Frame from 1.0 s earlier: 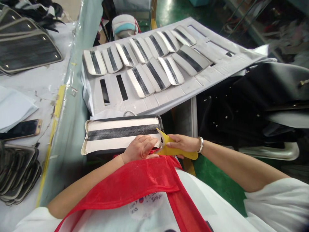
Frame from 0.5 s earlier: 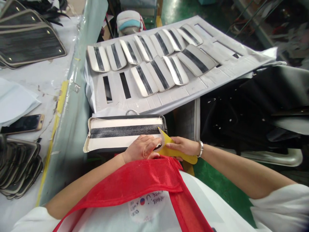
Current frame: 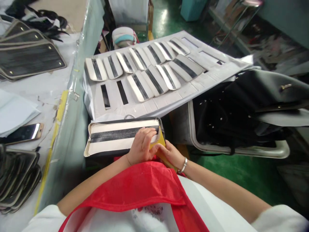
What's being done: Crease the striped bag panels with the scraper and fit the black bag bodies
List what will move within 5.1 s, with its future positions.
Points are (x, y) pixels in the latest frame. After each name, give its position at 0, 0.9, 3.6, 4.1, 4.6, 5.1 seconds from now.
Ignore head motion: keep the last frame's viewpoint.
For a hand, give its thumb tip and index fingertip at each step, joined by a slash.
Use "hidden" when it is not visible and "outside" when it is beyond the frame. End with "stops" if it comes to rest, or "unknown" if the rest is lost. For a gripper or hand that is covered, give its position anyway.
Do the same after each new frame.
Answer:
yellow plastic scraper: (168, 148) (160, 153) (147, 111) (111, 125) (105, 131) (103, 126)
black bag with white-striped bottom: (124, 136) (126, 140) (116, 141) (129, 136) (120, 137) (116, 137)
left hand: (159, 145)/(158, 131) (157, 135)/(159, 123) (82, 145)/(78, 130) (86, 124)/(100, 128) (82, 123)/(101, 124) (78, 121)/(96, 121)

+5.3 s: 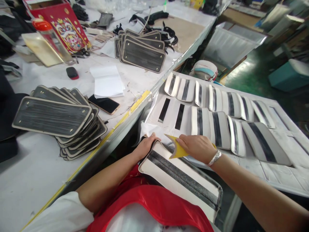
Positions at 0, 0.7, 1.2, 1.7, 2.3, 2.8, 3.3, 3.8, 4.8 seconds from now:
yellow plastic scraper: (182, 148) (173, 157) (174, 157) (175, 159) (185, 145) (177, 152) (179, 155) (175, 155) (171, 136)
left hand: (155, 135)/(162, 142) (154, 140)/(150, 144) (156, 140)/(154, 145) (157, 142)/(155, 145) (152, 139)/(153, 136) (154, 141)/(149, 144) (154, 141)/(150, 143) (155, 139)/(154, 146) (151, 136)/(146, 129)
right hand: (177, 141)/(183, 145) (167, 147)/(172, 150) (167, 148)/(172, 151) (168, 149)/(172, 152) (177, 139)/(181, 142) (169, 143)/(175, 146) (169, 145)/(175, 149) (168, 146)/(173, 149) (159, 130)/(165, 133)

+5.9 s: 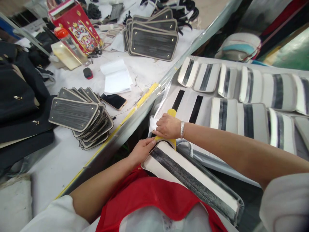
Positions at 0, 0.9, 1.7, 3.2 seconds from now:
yellow plastic scraper: (168, 132) (179, 148) (181, 148) (159, 163)
black bag with white-striped bottom: (191, 181) (191, 177) (184, 182) (178, 192)
left hand: (158, 140)/(163, 138) (164, 141)/(165, 133) (154, 134)/(160, 138) (149, 157)/(140, 155)
right hand: (153, 133)/(160, 132) (167, 137)/(174, 141) (168, 141)/(176, 142) (152, 162)/(160, 162)

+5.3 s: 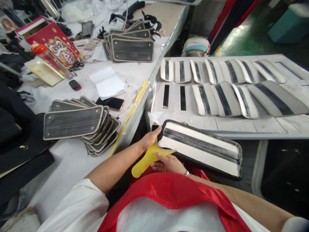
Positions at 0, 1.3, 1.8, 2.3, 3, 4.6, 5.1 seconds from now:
yellow plastic scraper: (152, 157) (159, 157) (160, 156) (167, 158) (171, 107) (165, 119) (184, 100)
black bag with white-striped bottom: (200, 148) (202, 146) (204, 146) (212, 151) (198, 148) (193, 147) (196, 146)
left hand: (161, 127)/(169, 132) (162, 127)/(167, 126) (175, 132)/(173, 119) (173, 123)/(170, 112) (163, 133)/(165, 125) (158, 142)/(165, 133) (161, 123)/(164, 120)
right hand: (155, 153)/(153, 154) (161, 154)/(159, 157) (163, 151)/(162, 157) (173, 154)/(173, 164) (162, 110)/(165, 111) (156, 120)/(160, 123) (173, 99)/(174, 99)

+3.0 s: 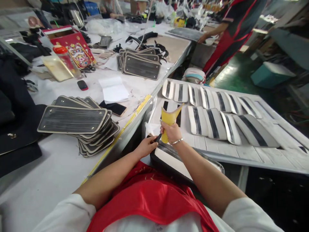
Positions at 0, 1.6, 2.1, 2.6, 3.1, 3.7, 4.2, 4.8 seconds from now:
yellow plastic scraper: (168, 122) (161, 131) (180, 117) (174, 120) (188, 128) (177, 142) (162, 137) (192, 140)
left hand: (158, 143)/(160, 137) (152, 152)/(159, 144) (157, 134)/(161, 132) (163, 137)/(167, 132) (169, 133)/(169, 136) (154, 163)/(154, 150) (152, 156)/(148, 155) (147, 160)/(150, 142)
right hand: (160, 123)/(163, 124) (154, 131)/(156, 134) (171, 115)/(171, 115) (166, 118)/(168, 120) (178, 126)/(180, 125) (170, 141)/(170, 137) (154, 137)/(152, 135) (180, 138)/(177, 135)

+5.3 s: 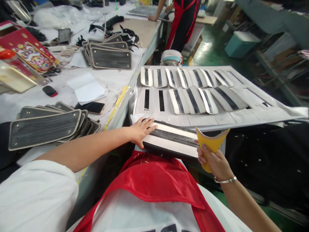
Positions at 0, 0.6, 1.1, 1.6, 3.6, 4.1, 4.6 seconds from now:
yellow plastic scraper: (211, 146) (195, 126) (179, 123) stops
black bag with white-striped bottom: (171, 139) (169, 138) (166, 138) (171, 138) (171, 131) stops
black base panel with metal studs: (44, 129) (44, 129) (44, 129) (44, 129) hidden hidden (158, 144)
left hand: (143, 148)/(157, 126) (148, 144)/(160, 134) (149, 144)/(162, 134) (143, 148)/(143, 122) unknown
right hand: (202, 143)/(198, 141) (196, 131)/(198, 124) (182, 126)/(182, 120) (182, 150)/(180, 135) (79, 135)/(80, 132) unknown

